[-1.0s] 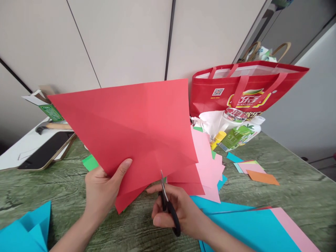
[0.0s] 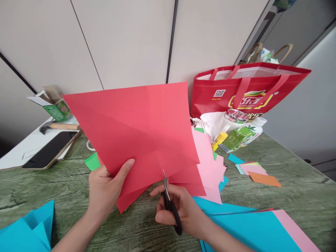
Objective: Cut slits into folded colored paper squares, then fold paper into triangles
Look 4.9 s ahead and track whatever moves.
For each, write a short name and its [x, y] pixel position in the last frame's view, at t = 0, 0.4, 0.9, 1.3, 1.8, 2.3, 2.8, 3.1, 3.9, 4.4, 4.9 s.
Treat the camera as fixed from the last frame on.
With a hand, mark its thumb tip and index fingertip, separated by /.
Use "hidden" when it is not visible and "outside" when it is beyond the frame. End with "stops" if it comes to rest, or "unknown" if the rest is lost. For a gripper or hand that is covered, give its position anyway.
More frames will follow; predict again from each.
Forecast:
black-handled scissors: [170, 202] [169, 201] [169, 200] [170, 201] [170, 201] [170, 199] [170, 198] [172, 199] [172, 197] stops
red paper sheet: [143, 133] [143, 134] [143, 136] [147, 139] [146, 139] [146, 138] [149, 141] [151, 143] [151, 144] [155, 149] [154, 149]
left hand: [132, 160]/[131, 162] [132, 160]/[130, 164] [133, 160]/[131, 163] [134, 163]/[134, 165] [135, 162]/[135, 165] [135, 163]/[134, 166] [136, 164]/[136, 167] [138, 166]/[138, 169] [138, 165]/[138, 169] [143, 168]/[143, 174] [143, 168]/[143, 172]
right hand: [154, 223]/[152, 198] [153, 219]/[153, 199] [154, 218]/[154, 202] [155, 224]/[154, 195] [155, 224]/[157, 198] [156, 217]/[158, 198] [155, 215]/[158, 200] [156, 213]/[161, 204] [157, 207]/[162, 201] [159, 207]/[161, 198] [158, 203]/[164, 196]

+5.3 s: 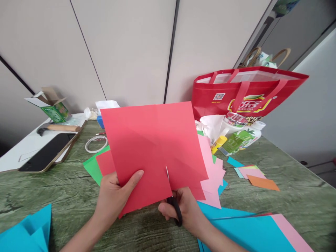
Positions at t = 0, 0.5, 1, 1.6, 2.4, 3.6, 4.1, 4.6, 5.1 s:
black-handled scissors: [174, 200] [176, 203] [176, 203] [177, 203] [178, 202] [176, 202] [175, 205] [178, 214] [178, 213]
red paper sheet: [153, 152] [156, 153] [156, 152] [158, 152] [157, 153] [151, 154] [135, 153] [144, 159] [141, 156]
left hand: [143, 172]/[142, 177] [146, 173]/[145, 176] [145, 173]/[144, 175] [145, 174]/[144, 172] [146, 174]/[145, 175] [143, 173]/[142, 174] [138, 167]/[137, 166] [142, 173]/[143, 173] [137, 175]/[137, 172]
right hand: [158, 208]/[163, 206] [160, 208]/[159, 180] [160, 207]/[163, 199] [158, 208]/[162, 196] [158, 208]/[162, 201] [159, 209]/[162, 200] [172, 227]/[153, 179] outside/[148, 203] outside/[149, 199]

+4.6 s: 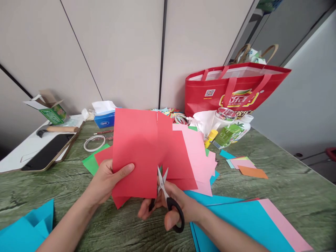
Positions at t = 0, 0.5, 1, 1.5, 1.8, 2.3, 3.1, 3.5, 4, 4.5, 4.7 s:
black-handled scissors: [166, 197] [167, 197] [164, 195] [168, 195] [169, 191] [170, 188] stops
red paper sheet: [138, 153] [134, 150] [146, 147] [150, 153] [148, 156] [147, 156] [147, 156] [145, 156] [148, 157] stops
left hand: [135, 165]/[137, 166] [130, 167]/[131, 165] [133, 164]/[134, 163] [140, 169]/[140, 170] [142, 170]/[141, 171] [141, 170]/[141, 169] [142, 170]/[142, 170] [142, 170]/[143, 170] [144, 169]/[144, 169] [145, 172]/[145, 172] [144, 172]/[145, 172]
right hand: [171, 237]/[141, 191] [167, 249]/[142, 187] [151, 211]/[153, 163] [151, 206]/[152, 163] [153, 198]/[150, 167] [154, 200]/[153, 178] [155, 198]/[154, 179] [155, 198]/[153, 178] [154, 195]/[155, 179] [155, 192]/[157, 174] [154, 193]/[158, 176]

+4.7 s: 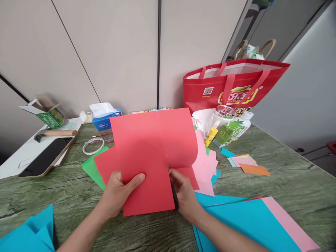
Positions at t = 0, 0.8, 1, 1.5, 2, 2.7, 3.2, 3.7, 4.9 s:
red paper sheet: [149, 160] [147, 160] [147, 160] [144, 169] [144, 170] [145, 171] [145, 171] [147, 174] [147, 173]
left hand: [144, 174]/[145, 174] [144, 174]/[145, 174] [144, 175]/[145, 176] [138, 169]/[139, 170] [139, 171]/[141, 173] [140, 171]/[140, 174] [140, 171]/[140, 173] [143, 174]/[144, 177] [143, 175]/[143, 179]

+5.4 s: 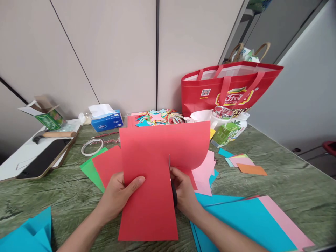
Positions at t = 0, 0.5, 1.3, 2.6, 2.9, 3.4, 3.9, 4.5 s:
black-handled scissors: [173, 188] [174, 188] [174, 186] [173, 177] [173, 177] [196, 166] [193, 163] [177, 177]
red paper sheet: [149, 178] [149, 179] [148, 181] [140, 176] [134, 169] [175, 134] [180, 137] [181, 144]
red paper half sheet: hidden hidden hidden [187, 138] [171, 150] [150, 157] stops
creased red paper square: [108, 162] [108, 162] [108, 162] [108, 162] [108, 162] [108, 162] [109, 171] [110, 142]
left hand: [145, 178]/[143, 184] [145, 177]/[144, 182] [145, 177]/[144, 183] [139, 170]/[139, 177] [133, 166]/[136, 168] [137, 174]/[133, 160] [135, 179]/[138, 165] [107, 170]/[107, 153]
right hand: [155, 187]/[158, 177] [156, 186]/[159, 179] [157, 187]/[157, 179] [161, 173]/[163, 178] [162, 176]/[161, 173] [185, 161]/[189, 153] [184, 158]/[188, 151] [166, 172]/[166, 166]

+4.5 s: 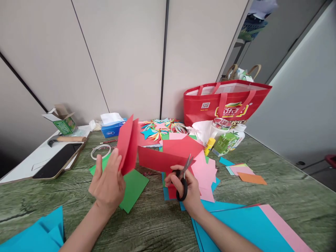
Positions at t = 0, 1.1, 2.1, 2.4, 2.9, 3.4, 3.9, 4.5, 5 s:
black-handled scissors: [182, 179] [186, 181] [174, 176] [174, 170] [187, 154] [179, 167] [163, 188] [167, 188] [167, 188]
creased red paper square: [128, 145] [161, 179] [146, 171] [144, 169] [148, 153] [131, 136] [140, 134] [146, 132] [146, 134]
left hand: [120, 170]/[123, 155] [133, 184]/[129, 160] [136, 169]/[142, 161] [137, 174]/[142, 165] [133, 160]/[137, 158] [130, 157]/[133, 153] [137, 163]/[137, 162] [144, 167]/[146, 164] [144, 168]/[147, 167]
right hand: [172, 174]/[172, 169] [174, 185]/[166, 169] [162, 175]/[163, 173] [163, 170]/[167, 170] [177, 153]/[181, 152] [168, 167]/[171, 160] [155, 198]/[151, 185] [158, 194]/[154, 183] [157, 195]/[155, 184]

